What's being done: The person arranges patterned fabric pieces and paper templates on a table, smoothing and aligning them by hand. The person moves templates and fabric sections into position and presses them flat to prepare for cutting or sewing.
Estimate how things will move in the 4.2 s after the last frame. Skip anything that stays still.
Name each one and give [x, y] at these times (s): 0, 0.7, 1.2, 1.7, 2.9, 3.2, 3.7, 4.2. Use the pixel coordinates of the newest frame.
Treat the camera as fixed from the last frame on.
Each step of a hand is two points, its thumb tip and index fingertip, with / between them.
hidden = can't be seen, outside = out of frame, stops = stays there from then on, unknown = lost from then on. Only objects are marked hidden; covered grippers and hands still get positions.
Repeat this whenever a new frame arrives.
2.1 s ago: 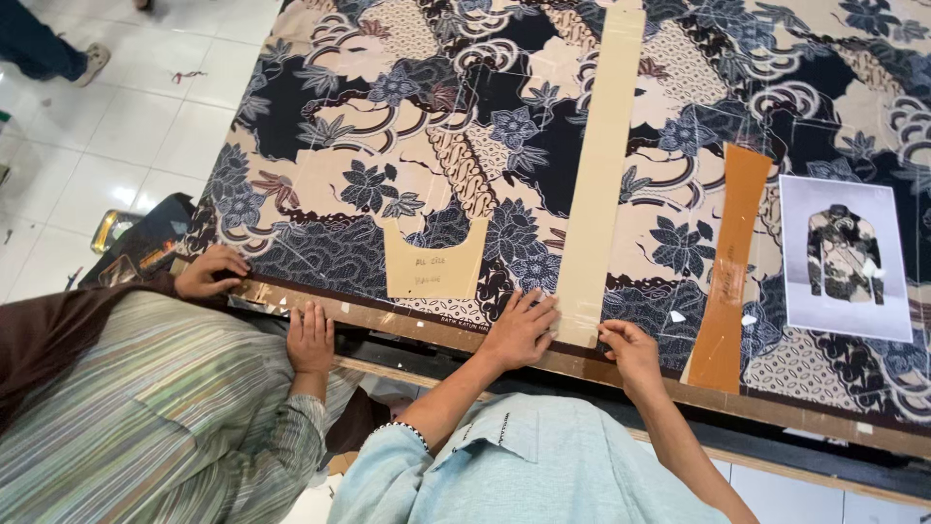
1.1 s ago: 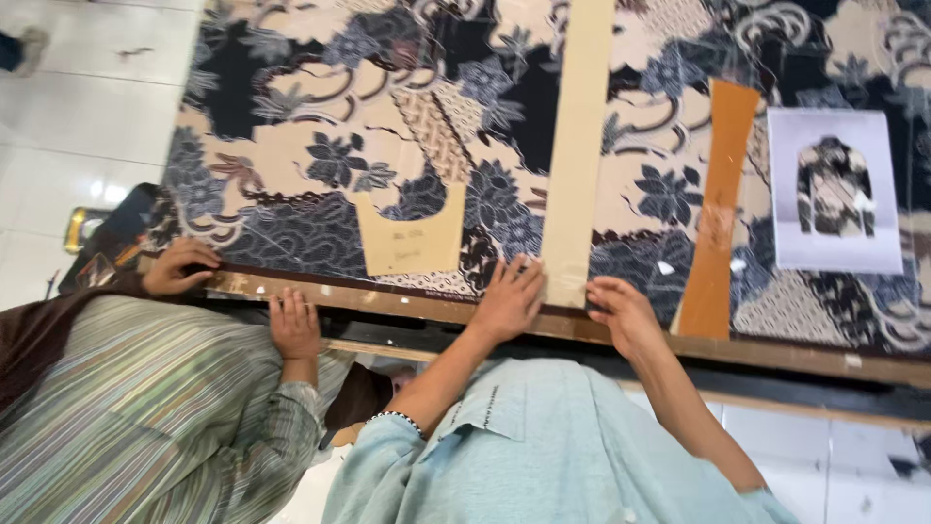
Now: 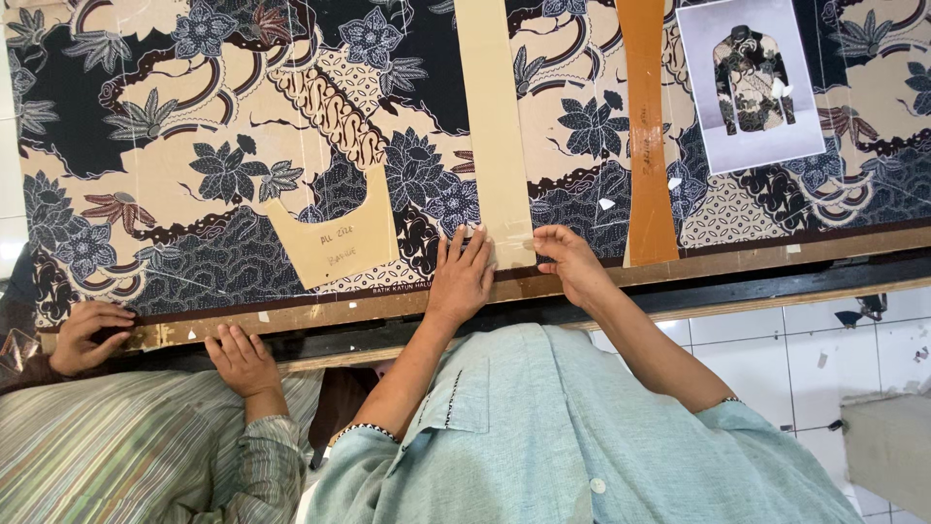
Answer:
long beige cardboard strip template: [495, 119] [497, 119] [495, 122] [497, 137] [553, 110] [553, 110] [554, 97] [559, 116]
left hand: [492, 267]/[487, 241] [494, 266]/[490, 240] [495, 264]/[492, 237] [492, 249]/[484, 226] [571, 235]/[561, 215] [550, 252]/[555, 228] stops
right hand: [537, 240]/[535, 237] [537, 243]/[536, 237] [529, 251]/[530, 238] [526, 273]/[525, 255] [560, 259]/[559, 260] [566, 258]/[563, 262] [570, 254]/[566, 257] [572, 252]/[571, 259]

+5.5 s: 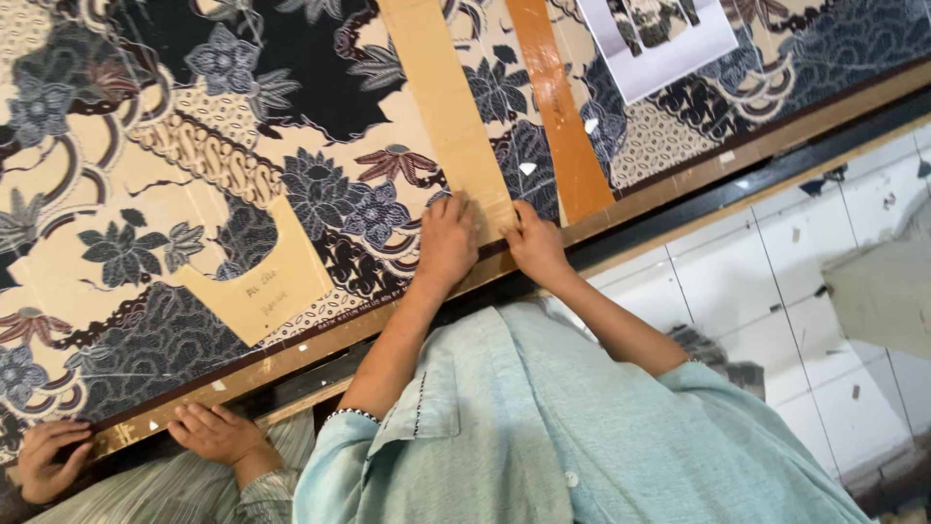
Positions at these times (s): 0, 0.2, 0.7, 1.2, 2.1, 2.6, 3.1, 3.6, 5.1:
long beige cardboard strip template: [444, 109] [456, 134] [466, 156] [456, 137] [454, 134] [447, 111] [446, 106] [452, 115] [450, 129]
small white tailor's chalk: [527, 169] [527, 169] [527, 169] [527, 169] [527, 169] [527, 169] [527, 169] [526, 169] [505, 134]
left hand: [476, 230]/[474, 205] [467, 232]/[467, 203] [465, 234]/[463, 206] [473, 236]/[460, 207] [477, 238]/[463, 206] [476, 237]/[465, 204] [475, 238]/[465, 205] [475, 239]/[466, 207] [464, 188]/[462, 161]
right hand: [502, 227]/[510, 206] [503, 228]/[511, 208] [514, 228]/[513, 207] [512, 224]/[511, 203] [516, 227]/[516, 209] [518, 226]/[517, 219] [512, 229]/[514, 225] [532, 183]/[533, 169] [513, 132]/[508, 126]

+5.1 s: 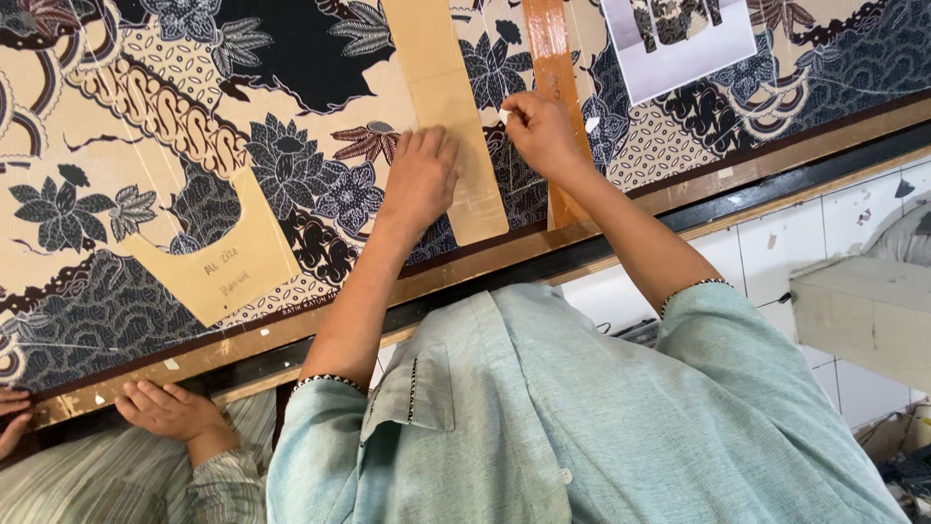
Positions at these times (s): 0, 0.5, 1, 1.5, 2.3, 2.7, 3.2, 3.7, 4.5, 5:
long beige cardboard strip template: [444, 105] [434, 77] [430, 72] [441, 92] [452, 112] [456, 112] [459, 129] [455, 129] [462, 122] [440, 59]
small white tailor's chalk: [505, 115] [466, 59] [453, 36] [456, 95] [461, 192] [432, 168] hidden hidden hidden [514, 75]
left hand: [456, 173]/[455, 142] [457, 148]/[454, 90] [461, 168]/[448, 89] [467, 176]/[452, 86] [450, 163]/[455, 86] [449, 161]/[455, 86] [455, 164]/[459, 87] [452, 182]/[458, 150] [469, 219]/[474, 176] [433, 80]/[434, 40]
right hand: [514, 113]/[509, 106] [475, 62]/[477, 58] [456, 47]/[465, 46] [492, 184]/[498, 183] [469, 196]/[467, 189] [443, 175]/[441, 169] [471, 252]/[470, 255] [491, 237]/[477, 228] [585, 199]/[569, 192] [521, 86]/[526, 79]

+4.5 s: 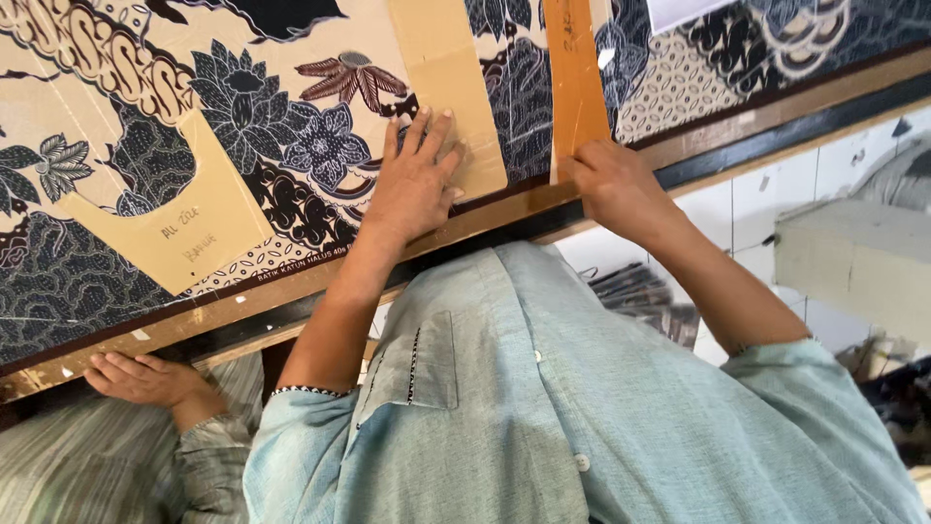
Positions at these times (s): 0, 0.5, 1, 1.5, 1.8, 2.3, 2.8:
long beige cardboard strip template: [448, 84] [421, 4] outside outside outside outside outside
small white tailor's chalk: hidden [510, 31] outside outside outside outside hidden
left hand: [456, 197]/[462, 149] [413, 31]/outside outside outside outside outside outside
right hand: [586, 179]/[568, 171] [518, 41]/[525, 33] outside outside outside outside outside

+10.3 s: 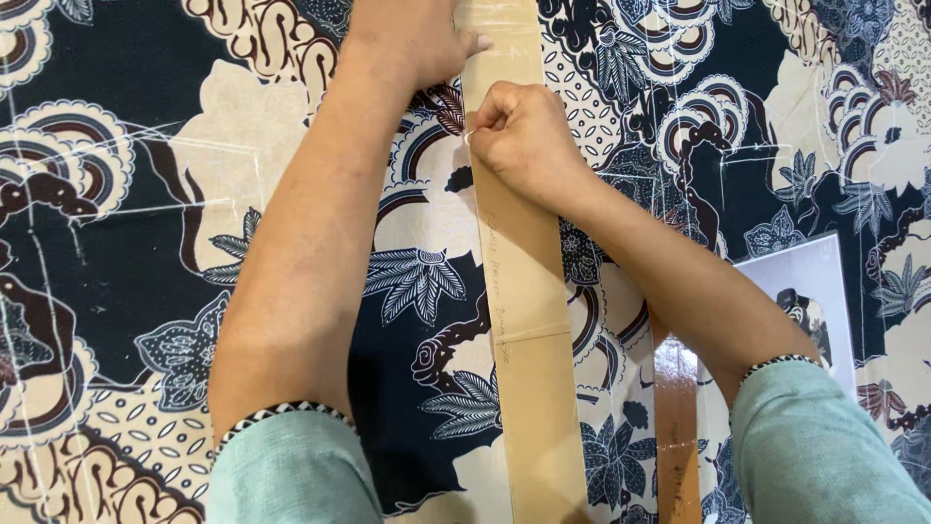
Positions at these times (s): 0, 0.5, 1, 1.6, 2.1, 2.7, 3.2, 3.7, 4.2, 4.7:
long beige cardboard strip template: hidden [525, 333] [514, 368] [511, 407] [504, 431] [504, 420] [508, 502] [518, 511] [528, 520] outside
small white tailor's chalk: [468, 132] [470, 226] [471, 307] [472, 377] [462, 397] [482, 497] [467, 492] outside outside outside
right hand: [478, 133]/[484, 133] [482, 215]/[487, 212] [478, 309]/[485, 305] [478, 375]/[484, 374] [473, 398]/[476, 398] [488, 496]/[498, 500] [476, 490]/[483, 490] outside outside outside

